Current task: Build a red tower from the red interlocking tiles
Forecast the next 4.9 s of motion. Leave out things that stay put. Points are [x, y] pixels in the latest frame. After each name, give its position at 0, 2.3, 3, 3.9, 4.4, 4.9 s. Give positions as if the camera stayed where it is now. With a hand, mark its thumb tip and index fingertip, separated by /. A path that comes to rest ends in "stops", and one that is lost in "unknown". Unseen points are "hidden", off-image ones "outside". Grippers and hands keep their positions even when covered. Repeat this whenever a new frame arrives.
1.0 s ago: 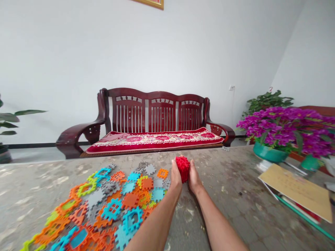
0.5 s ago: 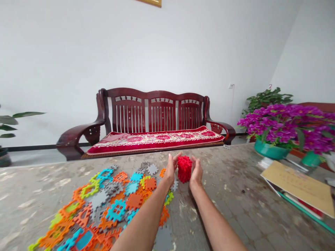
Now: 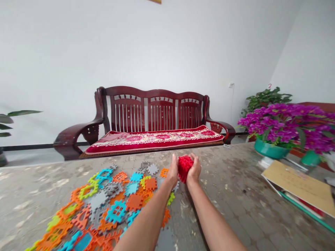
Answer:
stack of red tiles: [185, 168] [186, 168] [187, 168] [190, 165] [198, 160] [200, 158]
left hand: [175, 154]/[188, 154] [160, 157]/[162, 153] [38, 205]/[31, 196] [44, 205]/[37, 197] [45, 203]/[38, 196] unknown
right hand: [197, 157]/[190, 154] [197, 169]/[197, 161] [182, 179]/[198, 166] [187, 173]/[200, 165] [194, 168]/[206, 163] [196, 166]/[207, 162]

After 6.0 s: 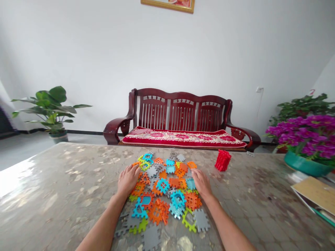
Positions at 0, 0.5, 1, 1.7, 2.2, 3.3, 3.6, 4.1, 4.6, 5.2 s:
orange cutout tile: [182, 183] [182, 183] [182, 183] [182, 183] [182, 183] [179, 179] [181, 174] [208, 173] stops
left hand: [138, 168]/[139, 166] [128, 174]/[131, 170] [126, 171]/[126, 163] [126, 171]/[126, 164] [127, 172]/[126, 165] [128, 172]/[129, 167] [128, 172]/[129, 167] [128, 173]/[129, 168] [129, 170]/[129, 164] [131, 171]/[130, 165]
right hand: [194, 172]/[191, 170] [199, 167]/[194, 169] [196, 168]/[193, 169] [199, 168]/[195, 169] [197, 175]/[195, 170] [182, 184]/[179, 183] [187, 176]/[184, 176] [212, 167]/[209, 168] [194, 170]/[191, 166] [191, 171]/[189, 167]

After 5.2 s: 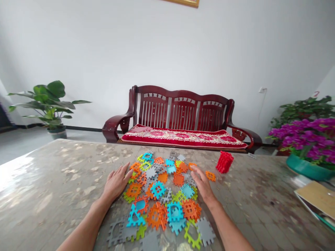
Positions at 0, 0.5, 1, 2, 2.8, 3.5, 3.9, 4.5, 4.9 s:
pile of multicolored tiles: [159, 196] [159, 196] [161, 195] [158, 181] [153, 183] stops
orange lattice tile: [191, 210] [191, 210] [187, 210] hidden [178, 191] [178, 191] [176, 193] [179, 191] [186, 180]
lime green frame tile: [193, 234] [193, 234] [193, 234] [177, 204] [177, 208] [177, 208] [177, 208] [181, 209] [183, 195]
solid gray tile: [206, 231] [206, 231] [206, 231] [206, 231] [206, 231] [206, 231] [206, 231] [191, 209] [193, 203]
left hand: [130, 171]/[129, 164] [130, 171]/[129, 164] [158, 234]/[164, 190] [154, 206]/[161, 190] [112, 174]/[111, 170] stops
right hand: [192, 172]/[190, 168] [185, 184]/[185, 171] outside/[184, 204] [174, 217]/[169, 191] [190, 191]/[182, 182] [184, 195]/[182, 186] [185, 190]/[182, 188] [188, 186]/[184, 187] [190, 179]/[186, 174]

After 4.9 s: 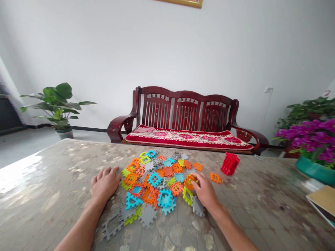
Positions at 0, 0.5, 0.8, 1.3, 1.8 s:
orange lattice tile: [191, 182] [194, 177] [195, 180] [196, 178] [203, 171]
lime green frame tile: [188, 197] [188, 182] [189, 183] [185, 182] [182, 189]
right hand: [194, 181]/[190, 175] [197, 179]/[195, 179] [199, 183]/[197, 180] [196, 180]/[195, 178] [209, 179]/[202, 169]

